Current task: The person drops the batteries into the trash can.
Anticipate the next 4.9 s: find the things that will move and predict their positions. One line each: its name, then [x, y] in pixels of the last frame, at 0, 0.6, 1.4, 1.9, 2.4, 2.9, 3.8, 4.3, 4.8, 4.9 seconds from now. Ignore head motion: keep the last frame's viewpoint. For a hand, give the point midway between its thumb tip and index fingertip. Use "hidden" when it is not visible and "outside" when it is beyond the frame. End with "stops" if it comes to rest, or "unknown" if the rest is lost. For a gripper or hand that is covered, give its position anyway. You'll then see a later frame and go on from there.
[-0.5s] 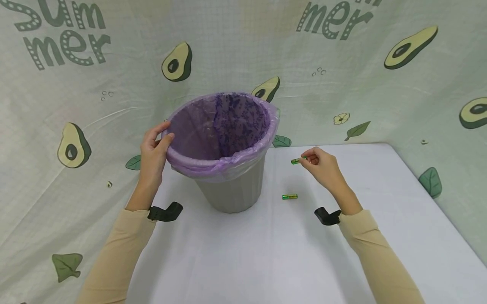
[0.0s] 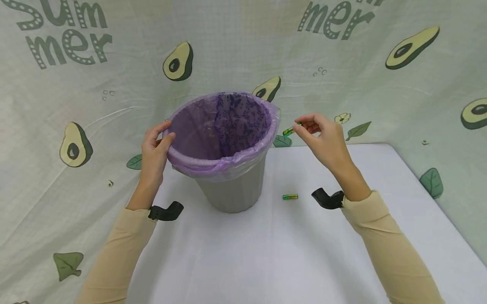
green and yellow battery: [291, 130] [271, 121] hidden hidden hidden hidden hidden hidden hidden hidden
right hand: [299, 124] [275, 113] [280, 120] [295, 141] [298, 167] [298, 185] [298, 203] stops

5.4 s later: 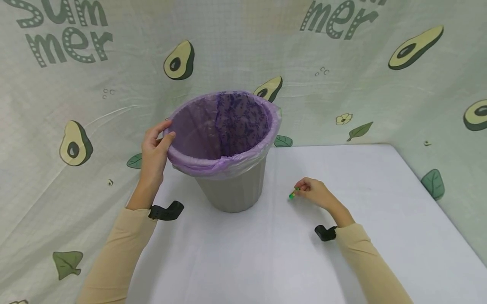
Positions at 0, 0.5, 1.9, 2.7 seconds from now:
green and yellow battery: [294, 193] [295, 170] [251, 139] hidden
right hand: [298, 192] [300, 168] [251, 135] [253, 144]

